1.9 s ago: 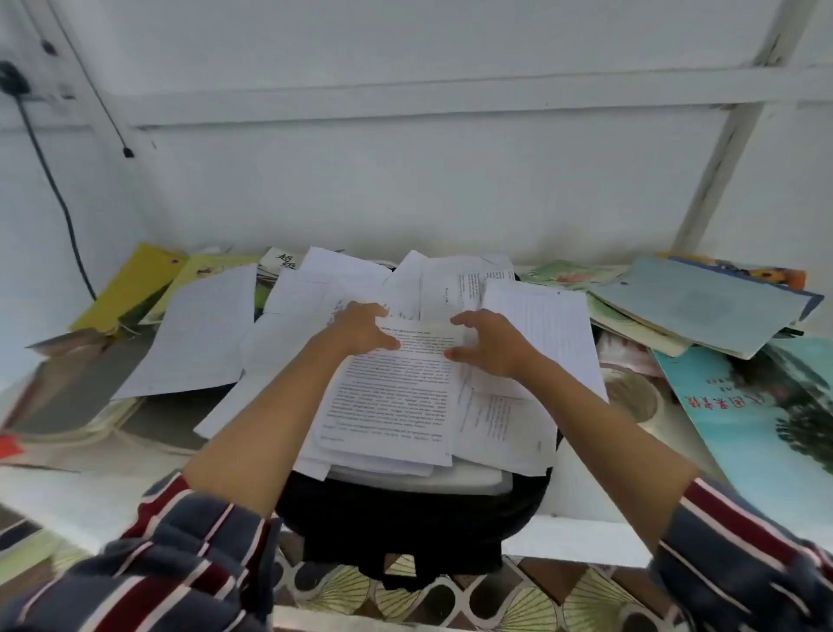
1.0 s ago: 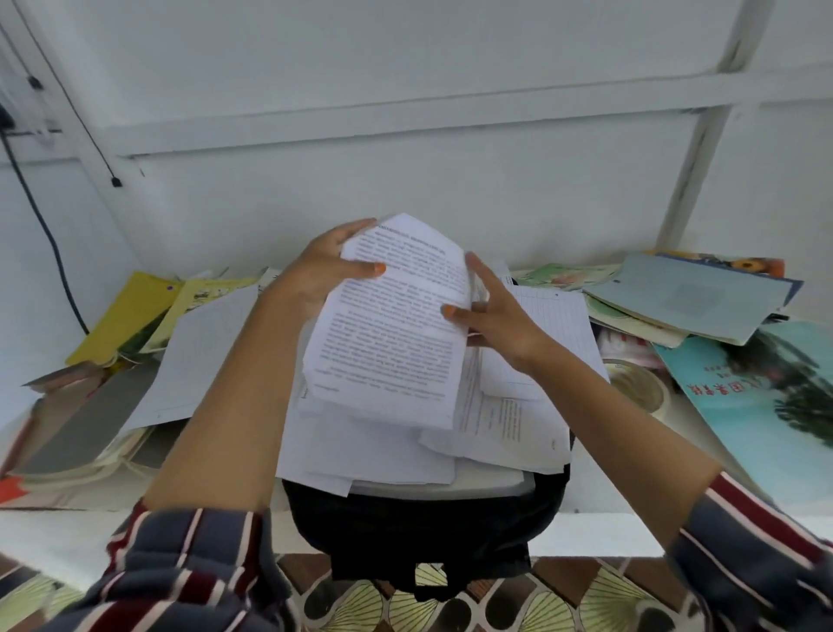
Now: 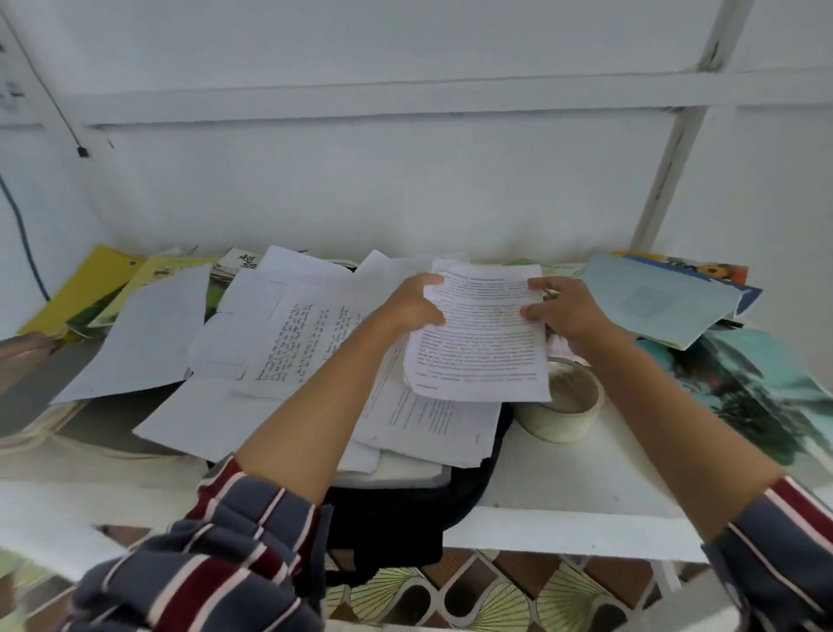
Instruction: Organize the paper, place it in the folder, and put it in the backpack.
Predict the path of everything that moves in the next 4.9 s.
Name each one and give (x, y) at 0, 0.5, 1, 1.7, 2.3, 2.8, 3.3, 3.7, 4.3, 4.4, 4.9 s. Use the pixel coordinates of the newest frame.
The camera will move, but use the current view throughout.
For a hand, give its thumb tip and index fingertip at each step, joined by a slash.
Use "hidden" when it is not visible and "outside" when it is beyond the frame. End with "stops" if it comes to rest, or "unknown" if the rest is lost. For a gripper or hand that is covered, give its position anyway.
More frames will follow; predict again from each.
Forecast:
stack of printed papers: (479, 332) (440, 395) (440, 387) (435, 316) (421, 270) (342, 361) (353, 366) (356, 361) (360, 335) (359, 324) (355, 283)
left hand: (442, 323)/(439, 282) (410, 379)/(401, 335) (396, 381)/(408, 340) (400, 316)/(394, 295) (382, 268)/(379, 239) (294, 349)/(291, 316) (333, 358)/(323, 322) (318, 351)/(318, 324) (317, 326)/(308, 281) (314, 313)/(300, 257) (307, 303)/(328, 279)
right hand: (521, 316)/(527, 289) (487, 374)/(497, 340) (468, 375)/(473, 337) (452, 312)/(454, 281) (442, 251)/(442, 216) (369, 352)/(399, 313) (371, 355)/(410, 317) (378, 351)/(410, 312) (383, 332)/(412, 279) (388, 324)/(415, 267) (387, 303)/(368, 262)

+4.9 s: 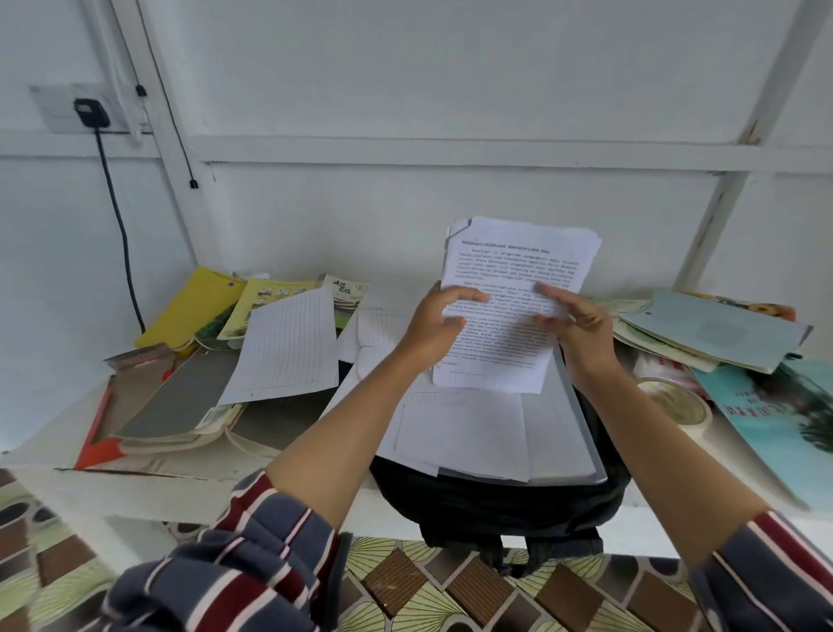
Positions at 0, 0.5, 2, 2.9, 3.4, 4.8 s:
stack of printed papers: (510, 305) (511, 303) (439, 324) (474, 416) (493, 401) (483, 338)
left hand: (458, 321)/(485, 301) (461, 332)/(488, 303) (410, 328)/(411, 287) (436, 425)/(428, 376) (450, 411)/(424, 366) (456, 329)/(459, 317)
right hand: (532, 323)/(535, 287) (528, 339)/(525, 308) (463, 338)/(457, 307) (500, 417)/(504, 388) (516, 395)/(514, 365) (510, 333)/(511, 312)

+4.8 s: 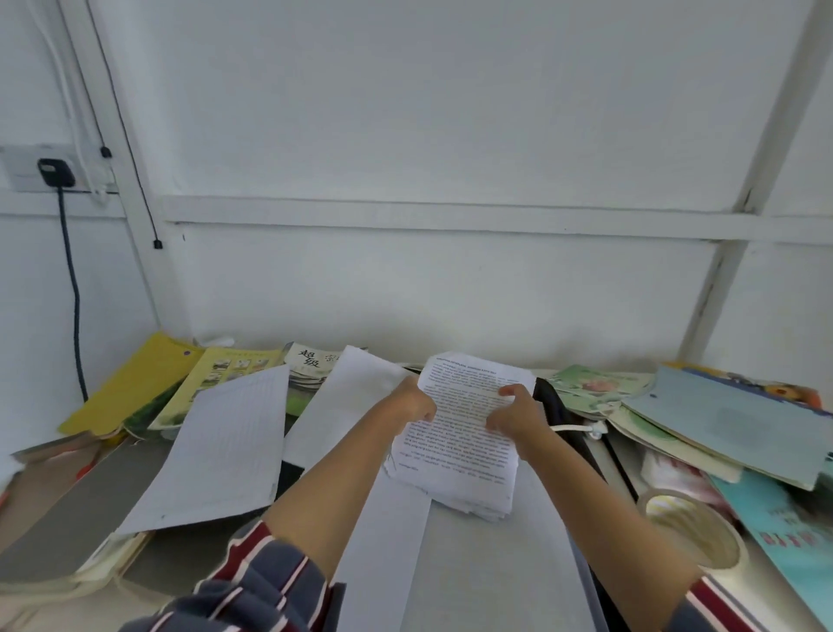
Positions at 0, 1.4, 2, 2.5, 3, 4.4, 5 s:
stack of printed papers: (462, 430) (359, 523) (394, 471) (228, 445) (234, 445) (423, 371) (478, 393)
left hand: (431, 419)/(436, 402) (320, 518)/(327, 491) (345, 457)/(353, 405) (178, 446)/(172, 375) (189, 427)/(204, 364) (381, 383)/(405, 331) (437, 428)/(458, 393)
right hand: (493, 426)/(496, 398) (402, 510)/(441, 464) (432, 451)/(463, 393) (268, 426)/(282, 369) (273, 433)/(291, 380) (458, 376)/(458, 335) (506, 423)/(500, 388)

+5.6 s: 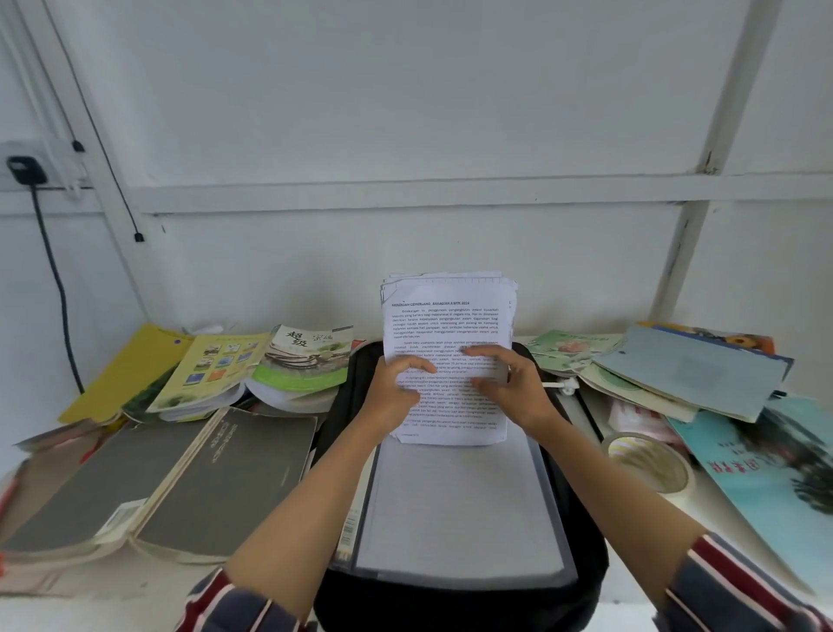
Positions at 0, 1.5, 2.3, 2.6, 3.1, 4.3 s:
stack of printed papers: (449, 358) (590, 374) (388, 403) (380, 430) (401, 436) (363, 425)
translucent plastic folder: (458, 482) (462, 467) (331, 462) (330, 464) (319, 467) (319, 467)
left hand: (413, 398)/(435, 374) (493, 397)/(508, 386) (172, 391)/(193, 391) (225, 402)/(234, 373) (310, 460)/(305, 401) (313, 440)/(319, 414)
right hand: (475, 384)/(464, 355) (619, 375)/(614, 344) (406, 394)/(401, 363) (395, 427)/(390, 395) (415, 433)/(407, 402) (380, 420)/(379, 387)

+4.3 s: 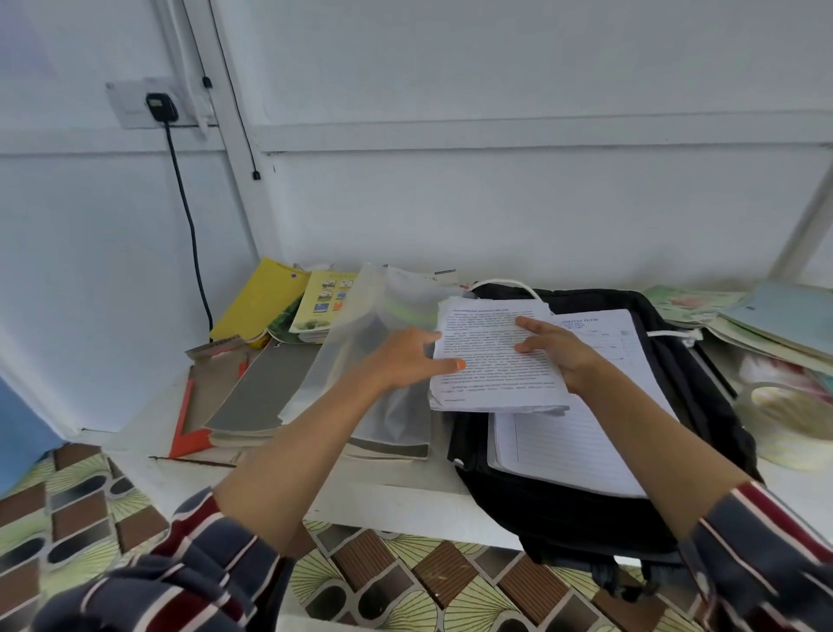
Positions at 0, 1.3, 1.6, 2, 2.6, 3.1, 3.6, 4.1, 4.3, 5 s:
stack of printed papers: (497, 354) (410, 356) (391, 350) (388, 343) (533, 361) (605, 389) (595, 392) (598, 397) (600, 394) (600, 378)
translucent plastic folder: (462, 391) (475, 382) (469, 377) (473, 379) (566, 399) (588, 400) (570, 403) (577, 407) (579, 404) (575, 390)
left hand: (463, 361)/(458, 340) (357, 325)/(335, 308) (358, 336)/(330, 305) (361, 338)/(345, 290) (565, 291)/(549, 227) (550, 342)/(530, 325) (524, 382)/(506, 344) (523, 383)/(523, 342) (521, 384)/(525, 342) (520, 359)/(520, 307)
right hand: (514, 351)/(508, 322) (467, 370)/(458, 358) (455, 356)/(448, 343) (448, 347)/(464, 317) (578, 240)/(551, 277) (648, 392)/(662, 381) (634, 377)/(644, 343) (632, 381)/(635, 345) (635, 368)/(654, 336) (625, 376)/(616, 344)

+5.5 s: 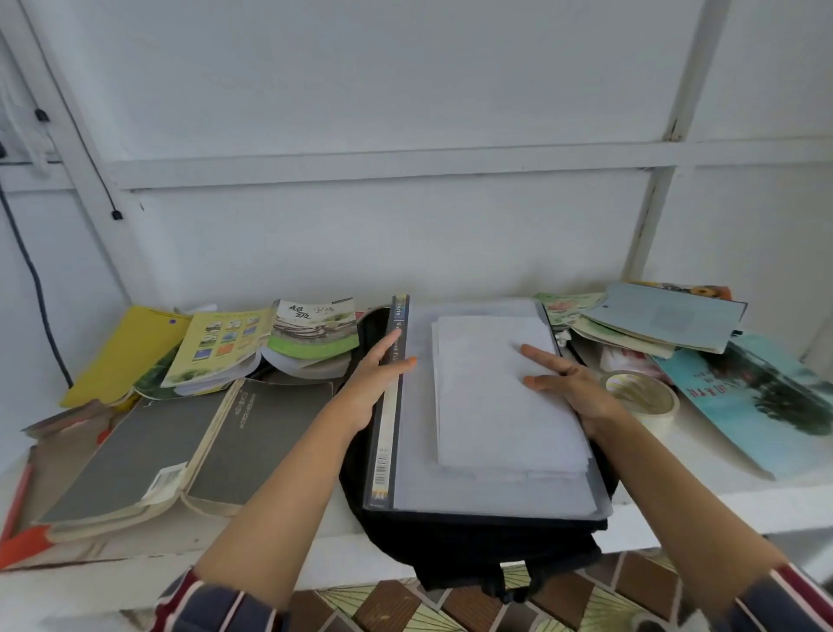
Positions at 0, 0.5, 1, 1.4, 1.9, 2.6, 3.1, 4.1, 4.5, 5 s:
stack of printed papers: (505, 395) (599, 354) (668, 373) (662, 373) (680, 361) (655, 359) (651, 380) (645, 393) (657, 408) (647, 414)
translucent plastic folder: (484, 407) (574, 369) (638, 387) (634, 387) (653, 378) (630, 380) (625, 403) (623, 412) (634, 431) (631, 445)
black backpack: (475, 537) (475, 537) (475, 537) (451, 428) (455, 427) (452, 428) (449, 432) stops
left hand: (418, 360)/(401, 323) (482, 537)/(479, 447) (489, 518)/(496, 492) (481, 518)/(503, 467) (443, 408)/(460, 414) (435, 390)/(448, 364) (457, 426)/(468, 380) (437, 405)/(454, 406) (436, 460)/(453, 406) (422, 432)/(452, 404)
right hand: (523, 386)/(515, 349) (636, 343)/(630, 309) (716, 358)/(699, 317) (712, 358)/(694, 316) (733, 351)/(723, 309) (703, 357)/(694, 313) (687, 371)/(676, 328) (679, 384)/(669, 337) (686, 395)/(676, 351) (683, 403)/(675, 360)

